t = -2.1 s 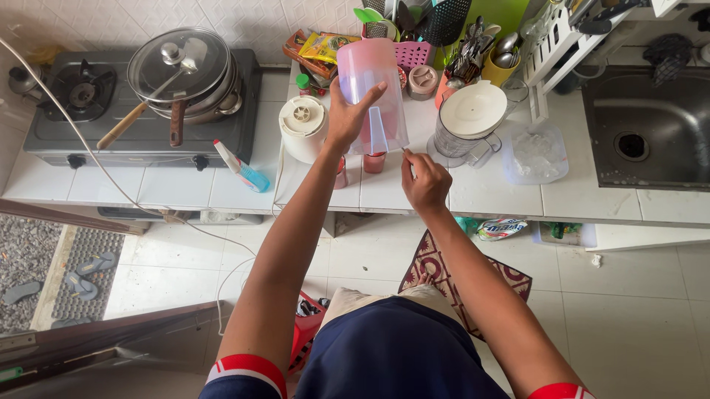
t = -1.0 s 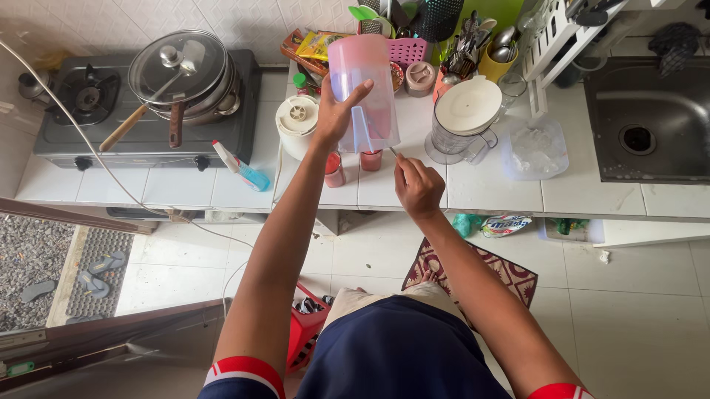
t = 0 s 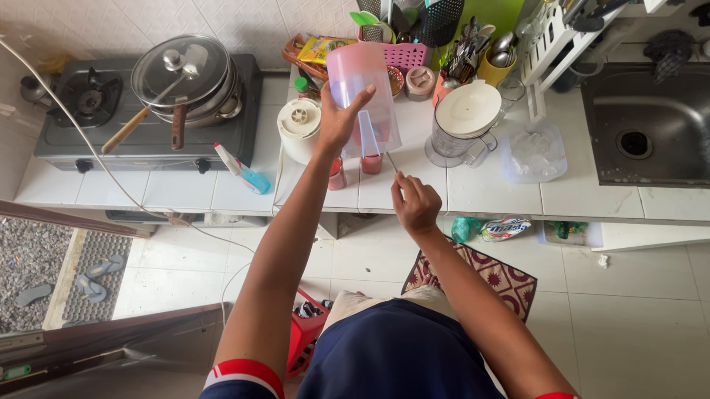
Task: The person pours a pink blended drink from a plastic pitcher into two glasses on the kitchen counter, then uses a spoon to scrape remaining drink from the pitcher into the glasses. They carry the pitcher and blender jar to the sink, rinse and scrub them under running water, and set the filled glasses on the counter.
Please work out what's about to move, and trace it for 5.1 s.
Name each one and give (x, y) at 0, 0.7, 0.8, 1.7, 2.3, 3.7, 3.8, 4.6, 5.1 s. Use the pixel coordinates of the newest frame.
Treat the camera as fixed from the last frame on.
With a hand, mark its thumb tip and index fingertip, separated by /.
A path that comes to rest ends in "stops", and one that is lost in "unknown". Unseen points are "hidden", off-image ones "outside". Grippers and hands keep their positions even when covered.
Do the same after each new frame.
long metal spoon: (390, 160) (392, 158) (390, 156) (392, 162) (390, 166) (385, 164) (387, 162) (381, 169) (388, 179)
right hand: (397, 173)/(400, 173) (397, 172)/(399, 169) (395, 169)/(397, 167) (403, 176)/(404, 172) (398, 182)/(399, 180) (398, 185)/(398, 180) (399, 181)/(398, 175) (392, 189)/(393, 185) (390, 192)/(393, 195)

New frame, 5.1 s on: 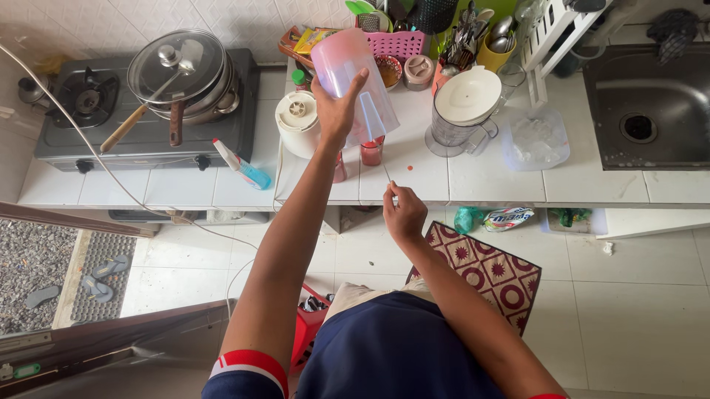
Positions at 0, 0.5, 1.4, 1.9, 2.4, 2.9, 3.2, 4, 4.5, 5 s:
translucent plastic pitcher with pink base: (355, 85) (355, 85) (357, 83) (354, 84) (359, 87) (352, 86) (343, 89) (323, 83) (316, 84) (394, 149)
long metal spoon: (386, 173) (387, 163) (383, 165) (390, 162) (396, 142) (381, 118) (378, 92) (387, 137) (396, 143) (420, 160)
left hand: (364, 75)/(322, 73) (364, 74)/(323, 72) (363, 74)/(323, 73) (358, 74)/(322, 74) (361, 72)/(341, 77) (320, 49)/(362, 69) (297, 59)/(347, 70) (296, 52)/(320, 65) (280, 58)/(313, 64) (345, 138)/(394, 137)
right hand: (388, 186)/(392, 189) (395, 183)/(397, 182) (389, 186)/(392, 187) (395, 182)/(397, 182) (401, 160)/(403, 157) (395, 143)/(398, 136) (394, 118)/(395, 107) (410, 154)/(412, 150) (421, 161)/(419, 163) (446, 154)/(453, 157)

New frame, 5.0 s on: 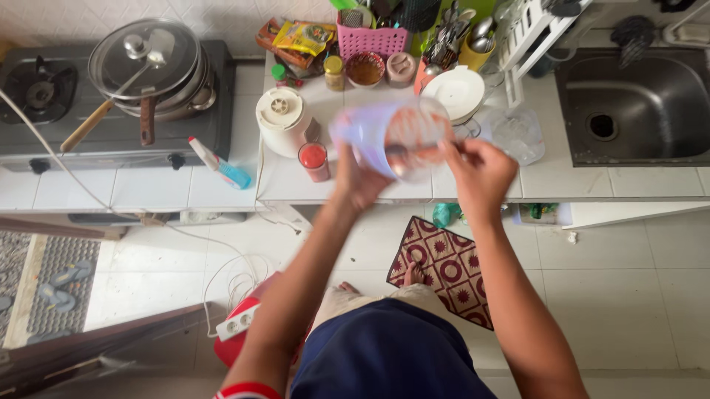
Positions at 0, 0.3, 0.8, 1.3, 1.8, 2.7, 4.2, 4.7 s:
translucent plastic pitcher with pink base: (390, 137) (441, 208) (537, 221) (640, 246) (692, 219) (689, 96) (698, 85) (698, 85)
long metal spoon: (419, 149) (470, 215) (554, 225) (626, 243) (670, 220) (622, 101) hidden hidden
left hand: (341, 126)/(390, 126) (396, 196)/(440, 190) (467, 233)/(499, 259) (396, 168)/(379, 147) (570, 201)/(564, 198) (606, 146)/(598, 144) (646, 96)/(632, 91) (698, 83)/(689, 76)
right hand: (446, 143)/(452, 145) (473, 247)/(458, 251) (510, 237)/(505, 235) (581, 287)/(578, 288) (629, 261)/(619, 265) (641, 141)/(639, 142) (661, 91)/(636, 95) (672, 78)/(655, 82)

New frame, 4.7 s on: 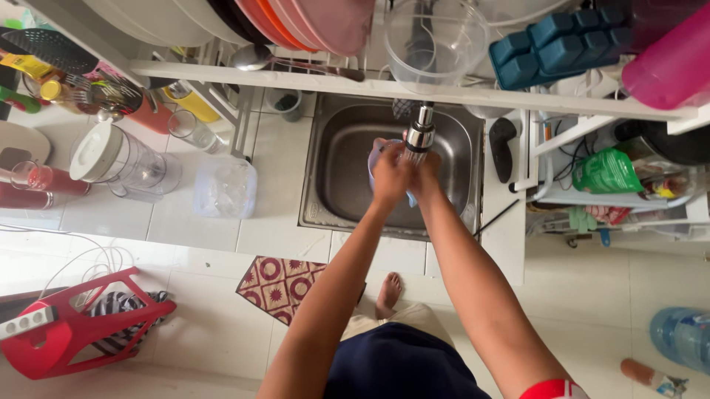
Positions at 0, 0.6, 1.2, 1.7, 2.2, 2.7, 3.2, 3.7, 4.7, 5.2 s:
translucent plastic pitcher with pink base: (376, 166) (376, 166) (407, 192) (403, 203) (405, 195) (413, 185) (404, 189) (401, 182) stops
dark soapy scrubbing sponge: hidden hidden hidden hidden hidden hidden hidden (417, 197) (457, 191) (453, 198)
left hand: (407, 154)/(406, 144) (426, 128)/(410, 100) (386, 182)/(389, 171) (396, 192)/(391, 179) (356, 131)/(350, 127) (293, 70)/(289, 69) (289, 86)/(285, 78) (415, 206)/(411, 189) (400, 196)/(395, 183) (407, 177)/(403, 174)
right hand: (409, 140)/(398, 143) (389, 146)/(398, 131) (427, 184)/(431, 187) (415, 170)/(407, 178) (413, 172)/(406, 176) (431, 184)/(449, 166) (426, 183)/(434, 183) (430, 184)/(422, 184) (466, 175)/(459, 169) (441, 192)/(447, 180)

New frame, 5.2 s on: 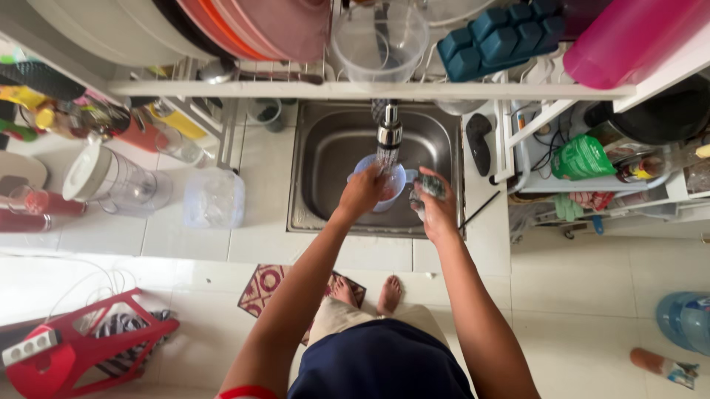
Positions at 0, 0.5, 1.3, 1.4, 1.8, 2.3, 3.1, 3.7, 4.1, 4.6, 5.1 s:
long metal spoon: (385, 174) (389, 188) (323, 190) (320, 184) (315, 172) (327, 177) hidden hidden (380, 143) hidden hidden
dark soapy scrubbing sponge: (428, 191) (406, 197) (334, 171) (331, 166) (331, 171) (339, 175) (432, 192) (433, 183) (437, 187) stops
left hand: (385, 175)/(381, 172) (395, 163)/(405, 169) (317, 195)/(325, 203) (316, 193)/(324, 202) (313, 185)/(323, 194) (322, 162)/(323, 164) (390, 164)/(396, 162) (391, 163)/(394, 162) (387, 143)/(395, 138) (354, 151)/(348, 145) (395, 153)/(399, 148)
right hand: (416, 185)/(421, 173) (424, 185)/(403, 191) (325, 156)/(324, 165) (320, 158)/(321, 163) (333, 152)/(324, 156) (329, 176)/(330, 176) (418, 188)/(419, 187) (419, 180)/(420, 178) (424, 182)/(425, 183) stops

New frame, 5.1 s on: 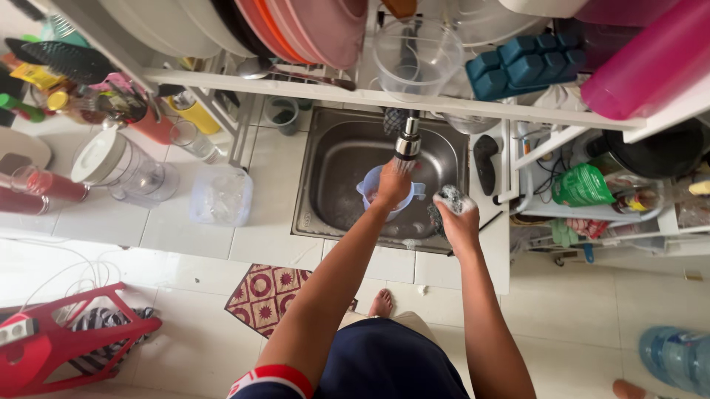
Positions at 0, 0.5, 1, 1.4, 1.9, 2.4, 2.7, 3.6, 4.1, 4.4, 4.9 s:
translucent plastic pitcher with pink base: (384, 191) (384, 191) (384, 191) (384, 191) (384, 191) (384, 191) (384, 188) (397, 189) (397, 186) (394, 183) (419, 214)
long metal spoon: hidden hidden hidden (313, 152) (281, 68) (288, 65) stops
dark soapy scrubbing sponge: (448, 203) (446, 202) (449, 204) (440, 211) (429, 206) (437, 199) (438, 195) (439, 197) (434, 216) (423, 219) (443, 230)
left hand: (409, 164)/(413, 160) (411, 157)/(414, 157) (393, 170)/(394, 164) (285, 141)/(285, 145) (245, 58)/(244, 68) (281, 116)/(292, 133) (372, 187)/(351, 180) (383, 194)/(370, 182) (385, 176)/(377, 162) (384, 155)/(382, 147) (419, 187)/(420, 187)
right hand: (434, 197)/(434, 197) (434, 200)/(435, 198) (434, 199)/(435, 196) (428, 202)/(430, 201) (418, 200)/(418, 199) (424, 194)/(426, 194) (427, 199)/(432, 179) (424, 202)/(427, 188) (425, 214)/(429, 200) (415, 215)/(419, 206) (427, 228)/(431, 221)

